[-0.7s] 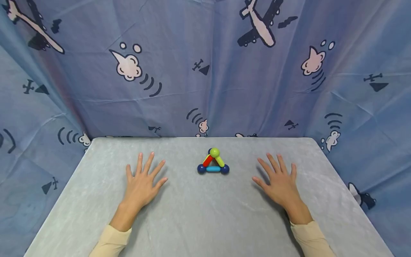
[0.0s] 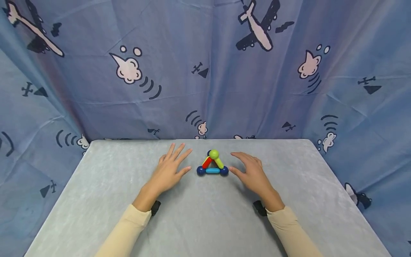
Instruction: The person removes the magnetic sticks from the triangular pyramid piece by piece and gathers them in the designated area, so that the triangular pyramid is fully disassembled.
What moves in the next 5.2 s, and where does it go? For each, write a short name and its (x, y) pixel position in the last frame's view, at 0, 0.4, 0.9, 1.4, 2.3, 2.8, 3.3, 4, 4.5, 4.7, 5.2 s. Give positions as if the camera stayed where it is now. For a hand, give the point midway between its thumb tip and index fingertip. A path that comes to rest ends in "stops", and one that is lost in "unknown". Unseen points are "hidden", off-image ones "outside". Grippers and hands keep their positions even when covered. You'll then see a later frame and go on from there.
magnetic stick-and-ball pyramid frame: (213, 165) (213, 165) (213, 166) (212, 172) (206, 190) stops
lime green magnetic ball: (214, 154) (214, 154) (214, 155) (213, 161) (206, 178) (206, 178) (205, 178) (207, 179) (203, 177) (199, 175) (192, 174)
red magnetic stick: (207, 163) (207, 163) (207, 165) (206, 172) (200, 191) (200, 191) (200, 192) (200, 192) (200, 190) (198, 188) (195, 187)
left hand: (199, 158) (214, 153) (223, 155) (222, 161) (216, 178) (216, 178) (216, 178) (216, 179) (212, 176) (208, 175) (202, 174)
right hand: (236, 160) (231, 159) (227, 160) (224, 166) (217, 184) (217, 184) (218, 184) (218, 185) (219, 185) (223, 183) (231, 183)

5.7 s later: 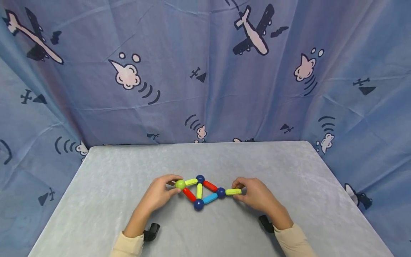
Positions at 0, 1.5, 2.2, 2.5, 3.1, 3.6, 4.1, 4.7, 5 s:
right hand: (240, 193) (200, 184) (192, 187) (192, 187) (199, 185) (191, 194) (190, 195) (214, 187) (225, 189)

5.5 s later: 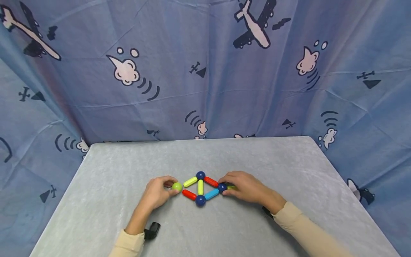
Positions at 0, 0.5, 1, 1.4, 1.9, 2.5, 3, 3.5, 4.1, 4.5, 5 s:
lime green magnetic ball: (177, 187) (176, 186) (171, 162) (172, 158) stops
left hand: (186, 186) (185, 185) (180, 161) (181, 157) (180, 157) (181, 157) (181, 157) (181, 156) (180, 157) (200, 177) (203, 181)

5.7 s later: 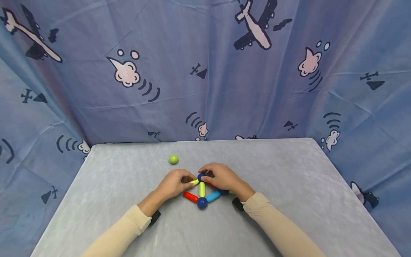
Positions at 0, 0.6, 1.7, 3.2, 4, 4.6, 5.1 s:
magnetic stick-and-ball pyramid frame: (209, 192) (210, 192) (210, 192) (211, 192) (210, 192) (209, 191) (212, 183)
lime green magnetic stick: (193, 183) (193, 183) (191, 184) (175, 177) (168, 169) stops
left hand: (202, 183) (202, 183) (202, 183) (181, 177) (174, 169) stops
right hand: (207, 176) (207, 177) (208, 178) (209, 178) (208, 178) (211, 190) (212, 197)

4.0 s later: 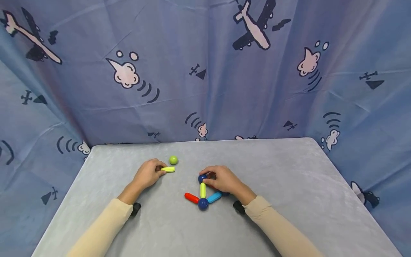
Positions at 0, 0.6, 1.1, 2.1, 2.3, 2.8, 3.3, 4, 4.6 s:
magnetic stick-and-ball pyramid frame: (210, 192) (209, 191) (211, 183) (212, 178) stops
red magnetic stick: (191, 198) (191, 198) (193, 192) (195, 187) stops
left hand: (173, 170) (174, 169) (173, 169) (175, 169) (178, 168) (204, 188) stops
right hand: (208, 179) (211, 191) (212, 198) (212, 192) stops

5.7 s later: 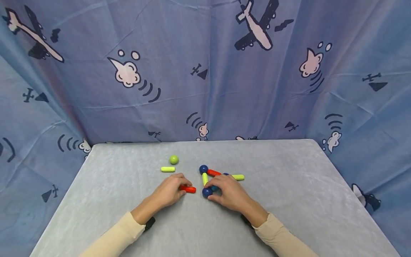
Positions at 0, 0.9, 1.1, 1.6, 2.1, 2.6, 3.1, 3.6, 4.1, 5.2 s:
red magnetic stick: (189, 189) (179, 186) (172, 183) (166, 176) (166, 176) (167, 174) stops
left hand: (196, 188) (184, 188) (178, 183) (171, 177) stops
right hand: (213, 194) (213, 194) (214, 194) (213, 193) (213, 193) (214, 193) (214, 193) (214, 194) (213, 193) (218, 174)

